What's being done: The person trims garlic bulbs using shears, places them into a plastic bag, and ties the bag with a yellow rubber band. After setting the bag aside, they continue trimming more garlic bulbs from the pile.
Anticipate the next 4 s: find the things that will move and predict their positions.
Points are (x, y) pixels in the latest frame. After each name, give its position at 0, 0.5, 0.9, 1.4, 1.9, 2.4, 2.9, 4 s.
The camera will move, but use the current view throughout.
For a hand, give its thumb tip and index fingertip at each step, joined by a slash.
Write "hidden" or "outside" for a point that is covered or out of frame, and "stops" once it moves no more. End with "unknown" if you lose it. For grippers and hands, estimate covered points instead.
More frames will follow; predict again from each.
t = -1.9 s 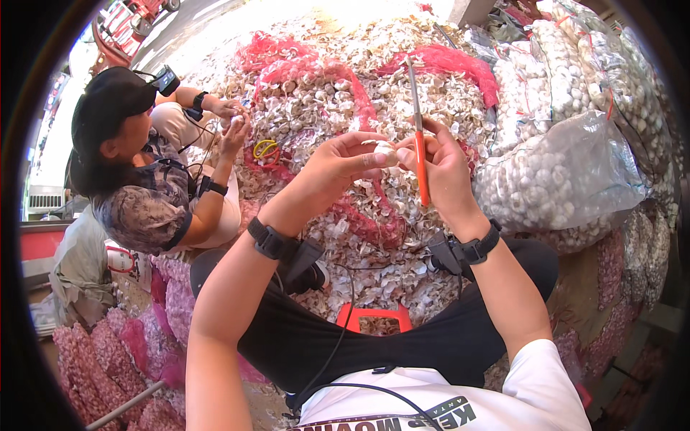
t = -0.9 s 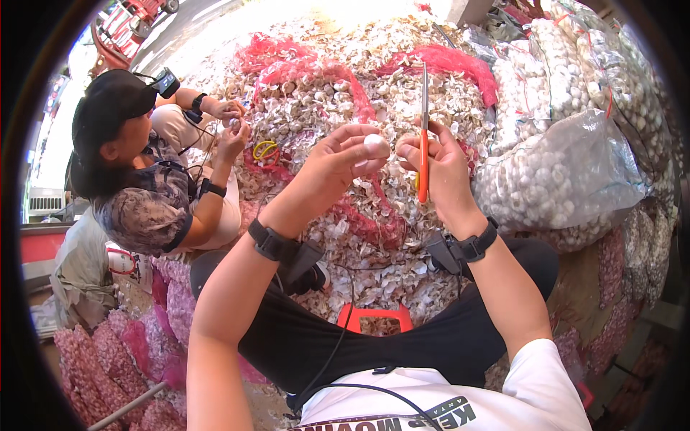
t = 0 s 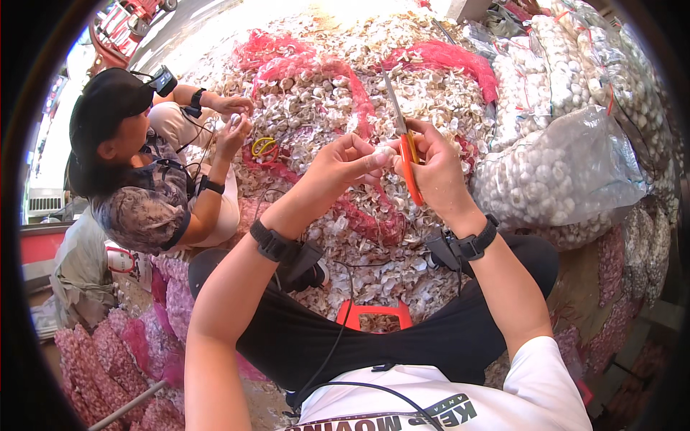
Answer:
shears with orange and yellow handles: (405, 138) (403, 136) (410, 138) (407, 138) (419, 133) (416, 132) (409, 133) (410, 133)
small white garlic bulb: (385, 156) (386, 151) (387, 154) (386, 153) (389, 150) (390, 153) (387, 138) (384, 147)
left hand: (381, 156)/(373, 155) (379, 150)/(374, 151) (377, 152)/(377, 156) (377, 152)/(374, 152) (373, 147)/(382, 145) (382, 154)/(389, 143) (376, 137)/(384, 129) (368, 143)/(378, 140)
right hand: (391, 156)/(398, 127) (392, 151)/(399, 122) (399, 156)/(400, 126) (394, 156)/(400, 126) (403, 151)/(407, 122) (401, 149)/(409, 121) (395, 148)/(409, 118) (395, 149)/(403, 122)

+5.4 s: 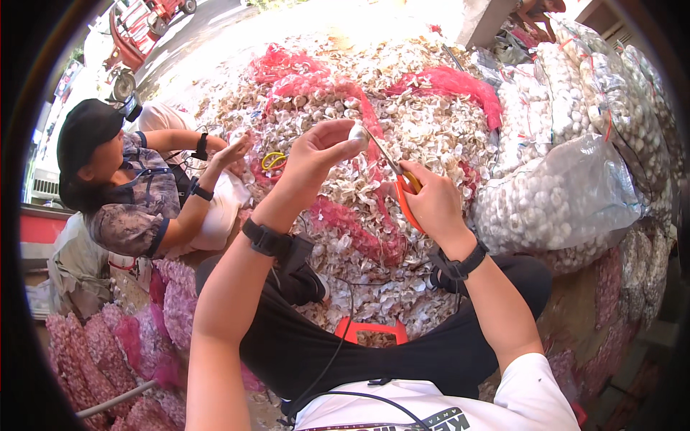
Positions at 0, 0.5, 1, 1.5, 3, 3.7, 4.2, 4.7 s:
shears with orange and yellow handles: (401, 177) (404, 175) (403, 173) (421, 173) (444, 181) (446, 185) (443, 193) (433, 190)
small white garlic bulb: (358, 135) (357, 138) (351, 131) (559, 103) hidden hidden hidden hidden
garlic bulb with dry stem: hidden hidden hidden hidden hidden (329, 158) (332, 158) (314, 185)
left hand: (357, 143)/(352, 125) (357, 146)/(346, 122) (347, 137)/(339, 115) (574, 114)/(551, 94) (371, 207)/(370, 200) (336, 181)/(331, 175) (336, 162)/(330, 163) (320, 187)/(310, 182)
right hand: (386, 189)/(406, 167) (389, 185)/(405, 164) (394, 182)/(405, 164) (421, 175)/(430, 173) (433, 190)/(446, 174) (435, 194)/(447, 176) (434, 207)/(441, 180) (426, 203)/(433, 179)

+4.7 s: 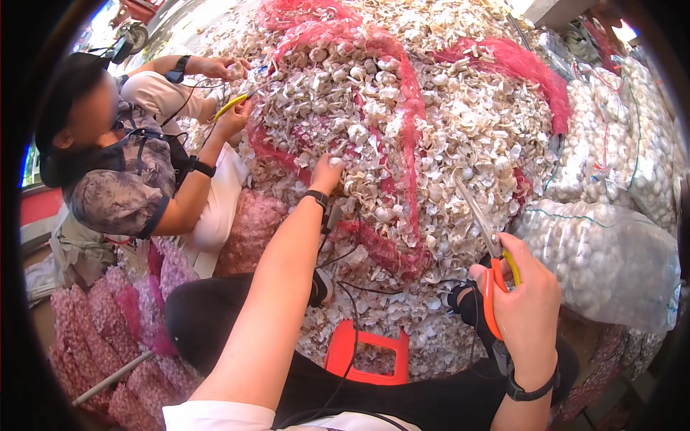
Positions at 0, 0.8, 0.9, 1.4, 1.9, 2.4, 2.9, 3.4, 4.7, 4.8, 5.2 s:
shears with orange and yellow handles: (496, 256) (488, 252) (476, 261) (467, 246) (470, 234) (461, 239) (508, 227) (516, 236) (494, 226) (505, 218) (513, 212)
garlic bulb with dry stem: (336, 162) (370, 158) (382, 163) (363, 138) (401, 163) (421, 172) (459, 222) (461, 240) (432, 240) (437, 240) (441, 218)
left hand: (344, 164)/(333, 156) (347, 141)/(389, 154) (355, 147)/(387, 161) (343, 129)/(366, 141) (377, 148)/(400, 158) (416, 176)/(423, 152) (442, 215)/(456, 191) (454, 230)/(466, 211) (440, 202)/(438, 204) (445, 201)/(440, 205) (432, 191)/(435, 188)
right hand: (479, 272)/(501, 239) (462, 273)/(498, 228) (443, 286)/(484, 240) (438, 269)/(469, 222) (446, 255)/(477, 213) (445, 256)/(467, 218) (478, 241)/(486, 203) (482, 253)/(499, 209) (458, 248)/(475, 201) (469, 233)/(482, 192) (480, 224)/(497, 184)

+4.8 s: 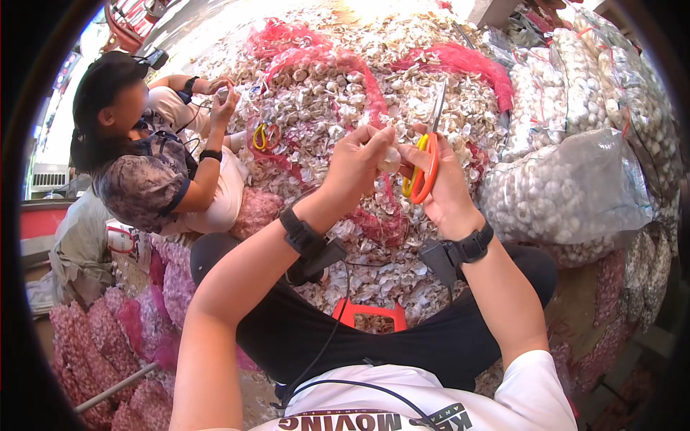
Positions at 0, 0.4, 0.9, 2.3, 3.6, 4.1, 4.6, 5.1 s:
shears with orange and yellow handles: (431, 138) (435, 133) (427, 131) (405, 155) (402, 154) (404, 153) (410, 150) (400, 156)
garlic bulb with dry stem: (389, 158) (387, 141) (397, 144) (351, 108) (361, 117) (363, 112) (366, 109) (359, 113)
left hand: (389, 134)/(389, 143) (378, 125)/(383, 131) (393, 140)/(394, 136) (361, 120)/(352, 110) (362, 117)/(349, 99) (364, 118)/(354, 96) (360, 110)/(360, 99) (354, 111)/(356, 107)
right hand: (407, 147)/(414, 129) (412, 140)/(423, 122) (409, 149)/(421, 116) (397, 169)/(410, 141) (397, 165)/(403, 146) (393, 163)/(407, 142) (395, 161)/(411, 140) (393, 168)/(403, 147)

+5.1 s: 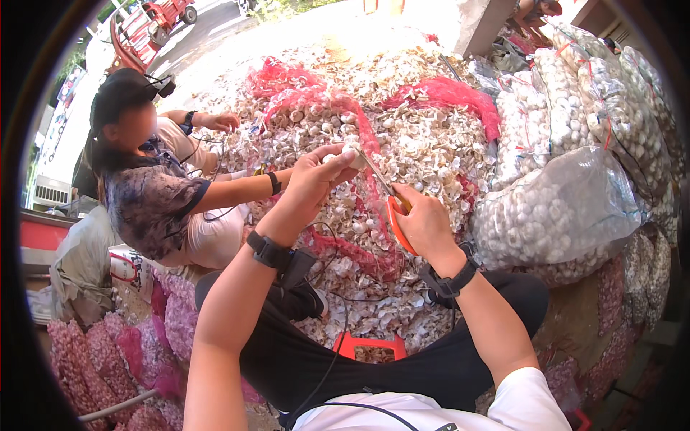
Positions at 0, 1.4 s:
shears with orange and yellow handles: (392, 195) (405, 187)

